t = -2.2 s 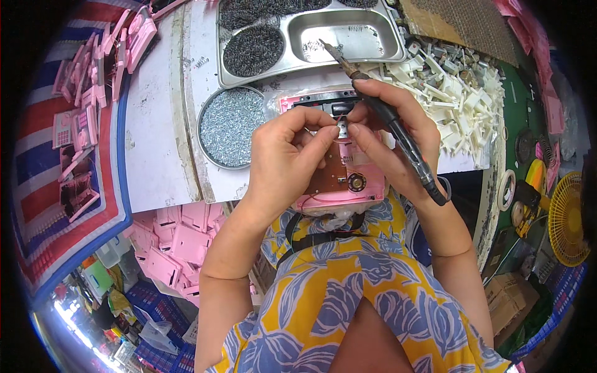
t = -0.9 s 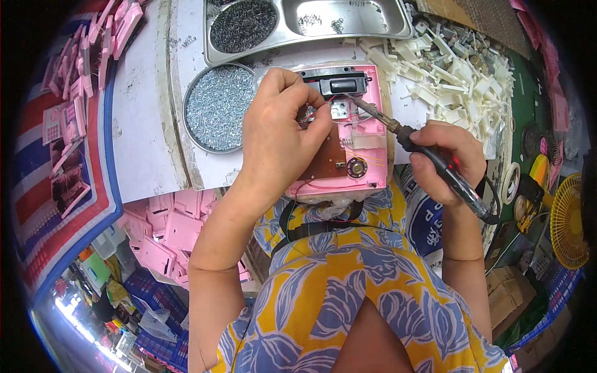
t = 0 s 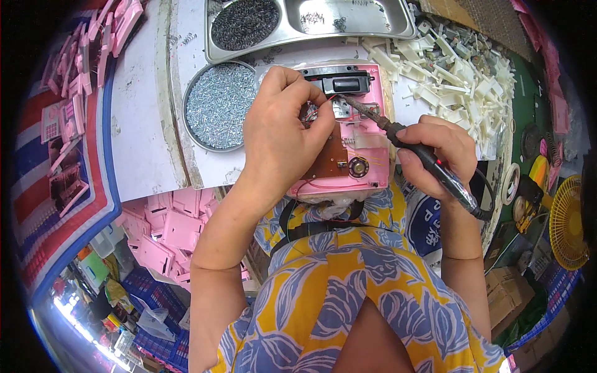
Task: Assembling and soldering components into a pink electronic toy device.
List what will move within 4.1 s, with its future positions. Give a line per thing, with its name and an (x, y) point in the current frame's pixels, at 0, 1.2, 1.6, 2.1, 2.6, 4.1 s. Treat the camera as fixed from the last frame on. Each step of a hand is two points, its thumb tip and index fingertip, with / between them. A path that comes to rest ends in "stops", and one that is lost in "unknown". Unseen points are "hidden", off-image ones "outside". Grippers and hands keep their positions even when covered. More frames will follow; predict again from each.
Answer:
black soldering iron: (422, 152) (422, 148) (424, 147) (452, 157) (465, 154) (432, 151)
left hand: (321, 105)/(314, 103) (320, 105)/(314, 98) (322, 102)/(316, 99) (323, 102)/(316, 98) (351, 117)/(345, 103) (352, 154)/(348, 147)
right hand: (401, 152)/(402, 134) (399, 145)/(398, 127) (402, 146)/(401, 127) (436, 159)/(442, 138) (452, 153)/(460, 132) (401, 155)/(414, 116)

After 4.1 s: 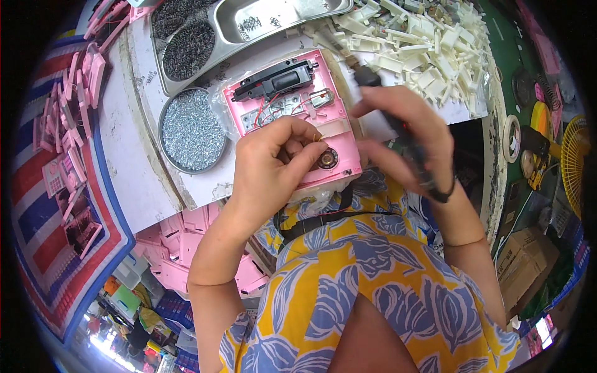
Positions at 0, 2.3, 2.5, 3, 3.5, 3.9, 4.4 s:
black soldering iron: (394, 123) (435, 168) (430, 172) (429, 174) (548, 168) (571, 179) hidden
left hand: (320, 147)/(313, 140) (323, 156)/(323, 148) (324, 160)/(327, 152) (328, 161)/(329, 151) (314, 160)/(321, 150) (310, 150)/(316, 139) (306, 170)/(308, 151)
right hand: (364, 136)/(357, 92) (420, 174)/(412, 157) (412, 180)/(405, 162) (402, 180)/(394, 162) (551, 159)/(552, 147) (573, 151)/(572, 151) (430, 142)/(429, 125)

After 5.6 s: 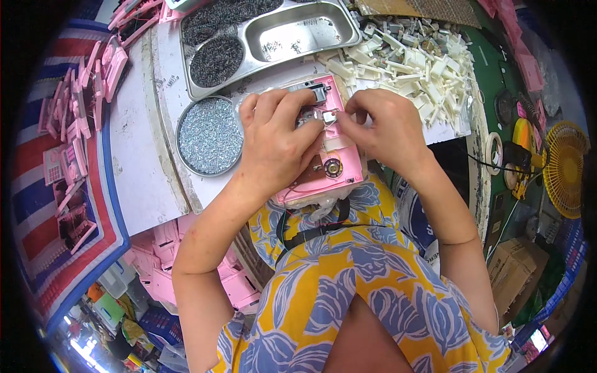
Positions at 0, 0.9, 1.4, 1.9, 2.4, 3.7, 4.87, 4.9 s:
pink plastic back cover: hidden hidden hidden hidden (356, 97) (296, 136) stops
left hand: (315, 137)/(318, 125) (307, 149)/(312, 130) (293, 194)/(315, 144) (300, 189)/(320, 134) (318, 136)/(288, 69) (215, 142)/(207, 131) (318, 175)/(309, 177) (318, 175)/(309, 177)
right hand: (342, 116)/(356, 114) (333, 137)/(335, 129) outside unknown

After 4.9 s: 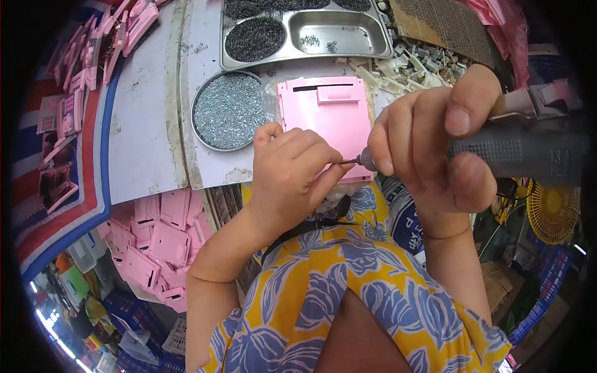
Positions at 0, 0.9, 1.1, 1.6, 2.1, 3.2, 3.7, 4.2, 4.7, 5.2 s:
grey electric screwdriver: (490, 153) (478, 196) (467, 220) (487, 195) (476, 129) (492, 148) (510, 112) (456, 64) (440, 77) (422, 58)
left hand: (341, 166)/(333, 166) (357, 169)/(342, 168) (356, 177)/(344, 174) (361, 183)/(362, 174) (244, 117)/(236, 114) (342, 153)/(345, 149) (285, 111)/(276, 99) (243, 115)/(236, 111) (299, 129)/(294, 124) (283, 120)/(274, 110)
right hand: (470, 183)/(453, 110) (413, 197)/(425, 176) (383, 203)/(399, 190) (470, 218)/(459, 171) (391, 123)/(405, 104) (494, 154)/(470, 109) (486, 93)/(473, 66) (380, 47)/(392, 48) (406, 40)/(362, 20) (312, 41)/(300, 22)

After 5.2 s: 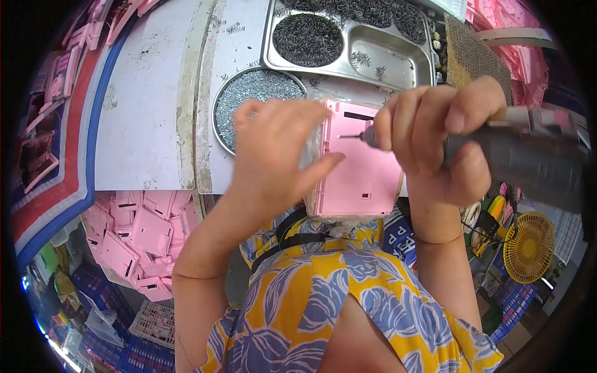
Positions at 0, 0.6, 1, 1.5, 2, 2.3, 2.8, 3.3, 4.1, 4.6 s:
pink toy housing with circuit board: hidden hidden hidden hidden hidden hidden hidden hidden (183, 218) (172, 244)
pink plastic back cover: (360, 163) (360, 163) (360, 163) (360, 163) (360, 163) (360, 163) (360, 163) (360, 163) (178, 228) (171, 245)
grey electric screwdriver: (494, 157) (448, 93) (473, 136) (450, 134) (443, 124) (480, 198) (455, 266) (419, 278) (497, 258) (487, 211)
left hand: (327, 144)/(322, 132) (292, 120)/(285, 119) (325, 144)/(323, 137) (281, 126)/(277, 117) (278, 105)/(269, 104) (287, 122)/(283, 117) (322, 192)/(324, 182) (306, 188)/(331, 178) (144, 218)/(103, 200) (176, 254)/(166, 267)
right hand: (471, 155)/(453, 108) (337, 85)/(361, 79) (459, 154)/(437, 95) (347, 151)/(356, 120) (331, 140)/(343, 115) (445, 194)/(430, 146) (433, 282)/(430, 221) (330, 270)/(352, 248) (554, 300)/(554, 292) (543, 238)/(547, 200)

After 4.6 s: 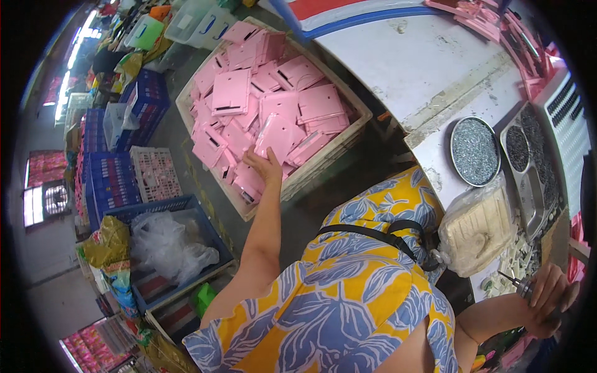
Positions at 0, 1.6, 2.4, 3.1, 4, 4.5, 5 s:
pink toy housing with circuit board: hidden (477, 244) (480, 223) (480, 228) stops
left hand: (269, 149)/(250, 146) (496, 203)/(492, 201) (447, 236)/(464, 235) (444, 248)/(459, 248) (434, 227)/(435, 225) (434, 238)/(445, 234) (433, 240)/(441, 236)
right hand: (551, 320)/(560, 303) (525, 256)/(502, 220) (473, 251)/(485, 249) (487, 255)/(488, 257) (445, 253)/(457, 245) (447, 252)/(458, 249) unknown

